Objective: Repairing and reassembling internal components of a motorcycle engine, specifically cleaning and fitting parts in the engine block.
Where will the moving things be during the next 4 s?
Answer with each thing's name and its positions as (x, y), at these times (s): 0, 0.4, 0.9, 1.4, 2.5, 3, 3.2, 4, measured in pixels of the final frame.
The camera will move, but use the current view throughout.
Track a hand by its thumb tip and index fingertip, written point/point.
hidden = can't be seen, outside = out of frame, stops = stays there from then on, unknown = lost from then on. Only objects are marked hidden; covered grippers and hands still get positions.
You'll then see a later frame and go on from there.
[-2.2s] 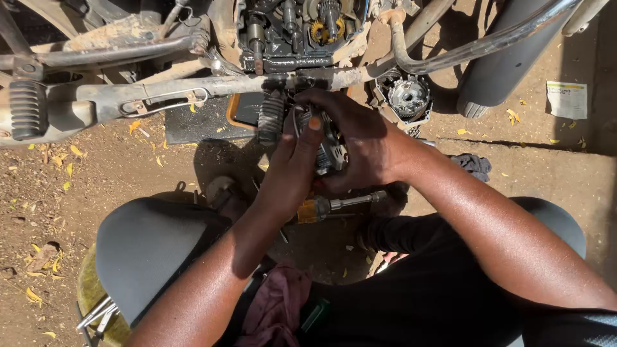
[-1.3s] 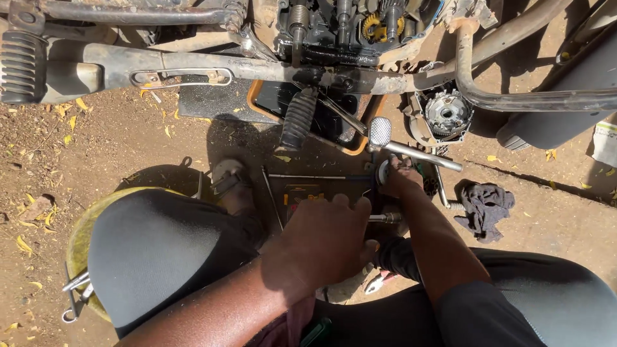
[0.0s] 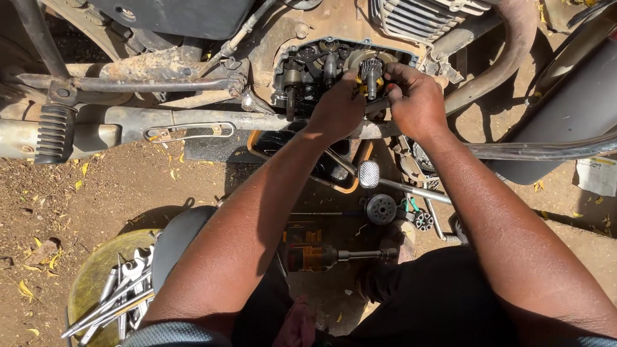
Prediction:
left hand: (361, 98)/(360, 89) (366, 99)/(366, 79) (375, 103)/(367, 85) (383, 104)/(371, 85) (382, 104)/(368, 84) (372, 109)/(360, 92) (358, 96)/(358, 102) (363, 93)/(364, 97)
right hand: (390, 87)/(387, 68) (386, 88)/(384, 70) (385, 89)/(384, 72) (385, 90)/(383, 74) (384, 93)/(382, 82) (382, 105)/(382, 96) (377, 112)/(379, 102) (390, 88)/(385, 68)

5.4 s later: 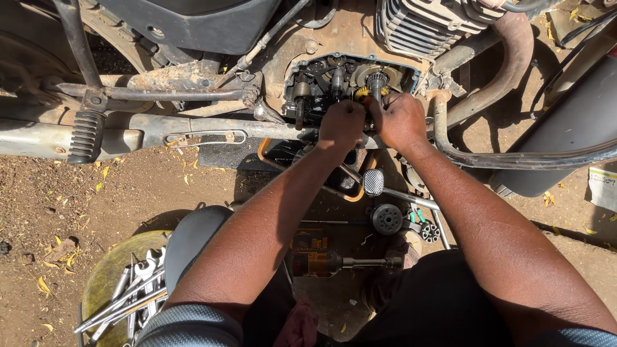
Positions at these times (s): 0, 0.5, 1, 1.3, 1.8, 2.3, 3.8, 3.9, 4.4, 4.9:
small steel gear: (377, 79) (377, 79) (374, 81) (376, 82) (376, 82) (377, 83) (332, 169) (333, 180) (355, 218) (399, 207)
left hand: (361, 105)/(366, 113) (364, 105)/(367, 109) (371, 111)/(365, 85) (372, 112)/(366, 85) (375, 109)/(367, 85) (376, 109)/(370, 86) (298, 79)/(304, 85) (315, 87)/(312, 92) (379, 146)/(374, 167) (354, 137)/(340, 128)
right hand: (368, 100)/(383, 124) (389, 93)/(393, 108) (388, 103)/(389, 87) (389, 102)/(387, 86) (387, 103)/(388, 88) (390, 101)/(388, 88) (345, 179)/(347, 155) (341, 189)/(350, 161) (358, 209)/(372, 179) (395, 218)/(414, 201)

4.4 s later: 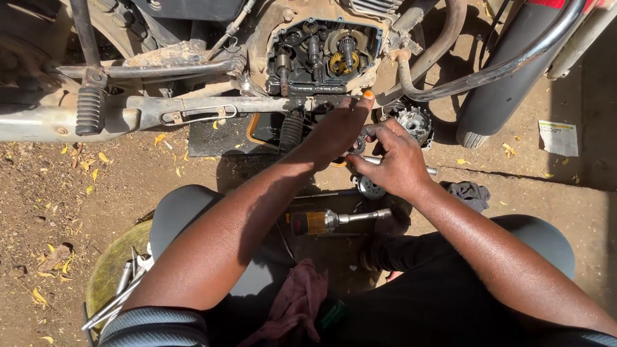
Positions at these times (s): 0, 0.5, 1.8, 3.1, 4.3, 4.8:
small steel gear: (359, 145) (388, 175) hidden hidden hidden hidden
pink rag: (292, 304) (292, 304) (318, 310) (340, 321) hidden (294, 306)
green-handled screwdriver with yellow shaft: (331, 316) (331, 316) hidden hidden outside (432, 243)
left hand: (367, 97)/(363, 124) (347, 86)/(332, 84) outside/(334, 321) outside (177, 310)/(170, 304) (362, 338)/(364, 312)
right hand: (354, 159)/(364, 130) (383, 187)/(398, 171) (360, 296)/(349, 279) outside outside/(361, 336) (414, 180)/(413, 184)

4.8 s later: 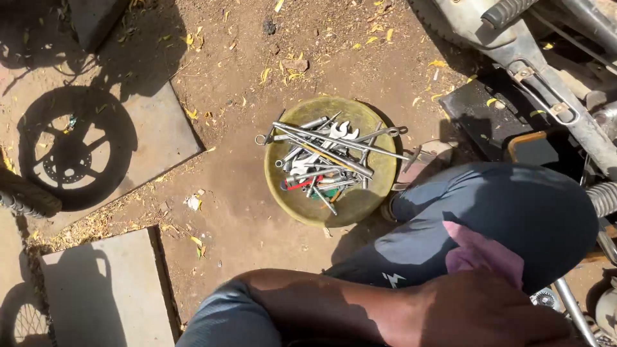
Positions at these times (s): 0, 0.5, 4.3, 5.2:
pink rag: (482, 255) (413, 168) hidden hidden
green-handled screwdriver with yellow shaft: outside outside (504, 322) (504, 322)
left hand: outside/(561, 340) (422, 145)/(408, 136) outside outside
right hand: (571, 310)/(559, 309) outside outside outside

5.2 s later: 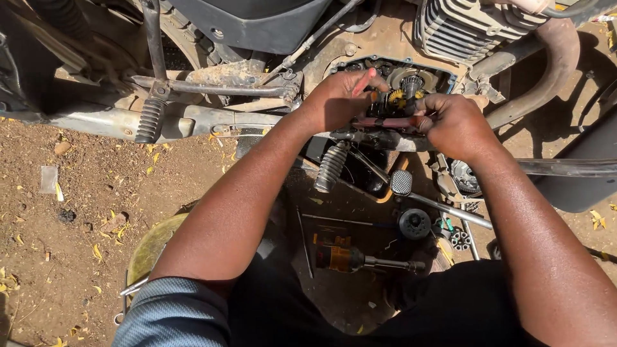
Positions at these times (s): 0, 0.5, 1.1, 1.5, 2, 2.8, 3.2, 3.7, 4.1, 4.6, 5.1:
red-handled pliers: (371, 112) (375, 106) (316, 100) (281, 116) (271, 119) (318, 126) (337, 129) (331, 132) (335, 132) (358, 93) (394, 100)
left hand: (374, 101)/(383, 91) (367, 98)/(379, 83) (331, 107)/(334, 101) (307, 115)/(306, 109) (307, 130)/(302, 126) (309, 133)/(306, 137) (312, 133)/(319, 140) (301, 130)/(314, 135) (306, 128)/(322, 133) (345, 106)/(340, 99) (383, 116)/(397, 85)
right hand: (417, 123)/(417, 116) (389, 98)/(389, 86) (324, 108)/(311, 84) (292, 133)/(281, 101) (284, 129)/(277, 110) (266, 139)/(272, 133) (260, 146)/(271, 142) (270, 150)/(274, 150) (269, 149)/(274, 151) (378, 87)/(349, 85) (432, 106)/(412, 92)

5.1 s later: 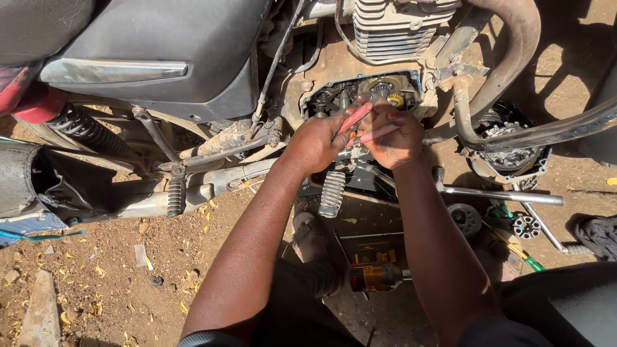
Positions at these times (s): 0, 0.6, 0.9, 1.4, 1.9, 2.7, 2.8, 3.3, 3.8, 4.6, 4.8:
red-handled pliers: (355, 120) (341, 127) (319, 128) (298, 132) hidden hidden hidden hidden hidden hidden hidden
left hand: (348, 139)/(353, 105) (341, 142)/(334, 114) (331, 143)/(326, 114) (312, 125)/(280, 120) (256, 117)/(245, 151) (233, 138)/(241, 155) (231, 140)/(242, 156) (226, 146)/(245, 162) (224, 155)/(249, 167) (231, 165)/(262, 172) (228, 166)/(256, 170)
right hand: (393, 115)/(371, 107) (374, 109)/(333, 104) (347, 119)/(305, 115) (292, 127)/(279, 132) (243, 145)/(251, 148) (234, 157)/(242, 160) (235, 159)/(243, 161) (238, 162)/(246, 166) (241, 168)/(245, 171) (248, 175)/(257, 179) (248, 179)/(260, 183)

